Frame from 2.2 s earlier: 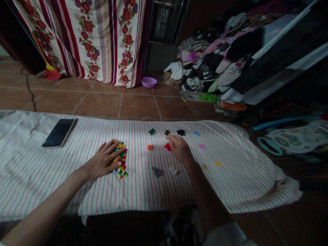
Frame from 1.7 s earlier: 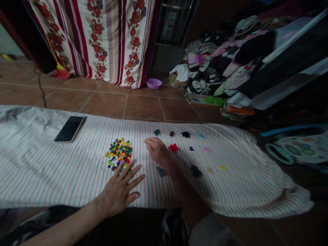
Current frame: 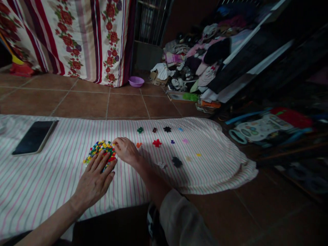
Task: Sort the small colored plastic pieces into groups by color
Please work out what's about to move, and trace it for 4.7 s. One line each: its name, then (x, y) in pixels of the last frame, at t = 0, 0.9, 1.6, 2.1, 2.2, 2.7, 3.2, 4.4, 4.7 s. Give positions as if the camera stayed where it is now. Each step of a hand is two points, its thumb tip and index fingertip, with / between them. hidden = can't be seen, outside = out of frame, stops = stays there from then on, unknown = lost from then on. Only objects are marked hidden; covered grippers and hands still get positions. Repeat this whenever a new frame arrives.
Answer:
small yellow plastic piece: (113, 145) (202, 150) (198, 153) stops
left hand: (112, 174)/(116, 161) (113, 173)/(117, 159) (112, 172)/(116, 160) (112, 172)/(116, 160) (112, 172)/(116, 160) (112, 171)/(116, 160) (112, 173)/(116, 159) (100, 173)/(95, 155) (101, 172)/(97, 154)
right hand: (115, 145)/(112, 145) (203, 151)/(200, 150) (202, 155)/(196, 152) (198, 156)/(194, 152) (196, 153)/(193, 150) (170, 151)/(166, 150) (132, 158)/(128, 160) (115, 152)/(108, 147) (113, 148)/(107, 148)

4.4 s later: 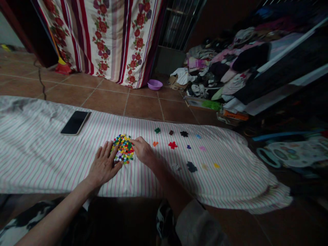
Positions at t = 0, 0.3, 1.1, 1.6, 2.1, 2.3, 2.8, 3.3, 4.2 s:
small dark gray plastic piece: hidden hidden hidden (132, 143) (161, 145) (183, 149) (192, 161) (190, 162) hidden
left hand: (121, 162)/(118, 146) (121, 161)/(120, 145) (122, 161)/(119, 146) (123, 161)/(121, 146) (124, 160)/(125, 149) (123, 161)/(126, 153) (123, 161)/(126, 153) (123, 160)/(126, 147) (119, 156)/(121, 145)
right hand: (134, 146)/(129, 141) (132, 143)/(127, 141) (129, 144)/(128, 143) (134, 145)/(131, 144) (163, 148)/(163, 149) (185, 151)/(186, 152) (194, 164)/(195, 166) (193, 163)/(188, 161) (143, 152)/(138, 153)

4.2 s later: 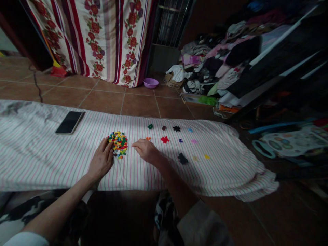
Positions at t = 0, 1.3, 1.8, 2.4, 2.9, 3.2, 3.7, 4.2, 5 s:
small white plastic piece: hidden hidden (121, 147) (160, 144) (167, 156) (167, 157) hidden hidden hidden
left hand: (112, 151)/(114, 142) (113, 161)/(106, 144) (116, 152)/(114, 140) (118, 152)/(117, 141) (118, 152)/(119, 142) (116, 152)/(119, 145) (116, 153)/(119, 148) (123, 152)/(124, 141) (124, 141)/(122, 140)
right hand: (135, 147)/(131, 149) (117, 153)/(116, 153) (122, 148)/(121, 150) (162, 143)/(166, 149) (169, 157)/(167, 158) (172, 158)/(165, 157) (175, 149)/(170, 147) (181, 140)/(174, 137) (164, 145)/(156, 143)

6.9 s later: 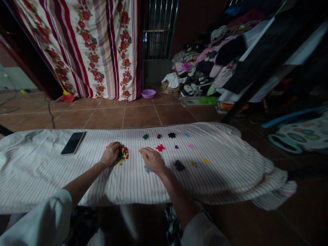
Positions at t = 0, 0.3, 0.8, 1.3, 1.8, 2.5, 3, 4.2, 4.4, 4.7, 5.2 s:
pile of mixed colored plastic pieces: (121, 153) (116, 154) (116, 156) (118, 157) (117, 157) (120, 157) (117, 155) stops
small yellow plastic piece: hidden hidden hidden hidden hidden hidden hidden hidden hidden (125, 156) (140, 152)
left hand: (117, 148)/(123, 147) (126, 158)/(129, 151) (114, 173)/(119, 162) (111, 163)/(115, 159) (108, 170)/(110, 158) (116, 156)/(120, 147) (118, 165)/(123, 154) (109, 172)/(112, 159) stops
right hand: (144, 153)/(138, 153) (144, 153)/(137, 153) (142, 156)/(136, 156) (137, 156)/(131, 156) (138, 156)/(132, 156) (139, 155)/(132, 156) (135, 156)/(130, 156) (126, 159)/(123, 159) (126, 159)/(124, 159) (126, 159)/(123, 158) (142, 153)/(139, 153)

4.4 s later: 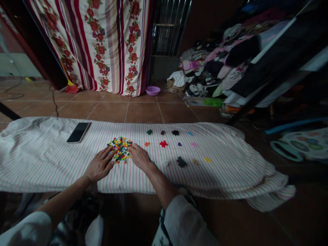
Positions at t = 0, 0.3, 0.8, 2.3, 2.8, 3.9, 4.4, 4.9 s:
small yellow plastic piece: hidden (130, 149) (145, 146) (209, 161) (207, 159) (203, 157) stops
right hand: (130, 151)/(128, 152) (130, 151)/(128, 151) (147, 147)/(143, 147) (214, 165)/(212, 161) (209, 163)/(205, 158) (203, 158)/(200, 156) (203, 157)/(199, 151) (139, 157)/(134, 156)

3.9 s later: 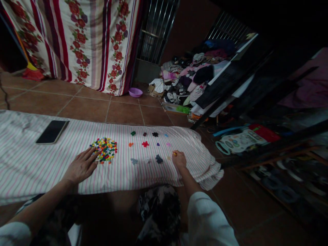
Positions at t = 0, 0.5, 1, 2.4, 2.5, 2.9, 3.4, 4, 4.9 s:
small yellow plastic piece: hidden hidden hidden (117, 154) (119, 153) (137, 149) (167, 152) (176, 155) (175, 155)
left hand: (96, 162)/(99, 152) (96, 162)/(99, 152) (96, 162)/(98, 151) (94, 163)/(95, 153) (94, 164)/(95, 154) (93, 164)/(95, 157) (93, 165)/(95, 163) (93, 165)/(94, 163) (94, 164)/(95, 155)
right hand: (174, 155)/(172, 153) (174, 153)/(172, 149) (123, 156)/(119, 155) (117, 156)/(115, 154) (120, 155)/(117, 153) (139, 152)/(135, 150) (168, 155)/(165, 153) (179, 158)/(176, 156) (179, 158)/(176, 157)

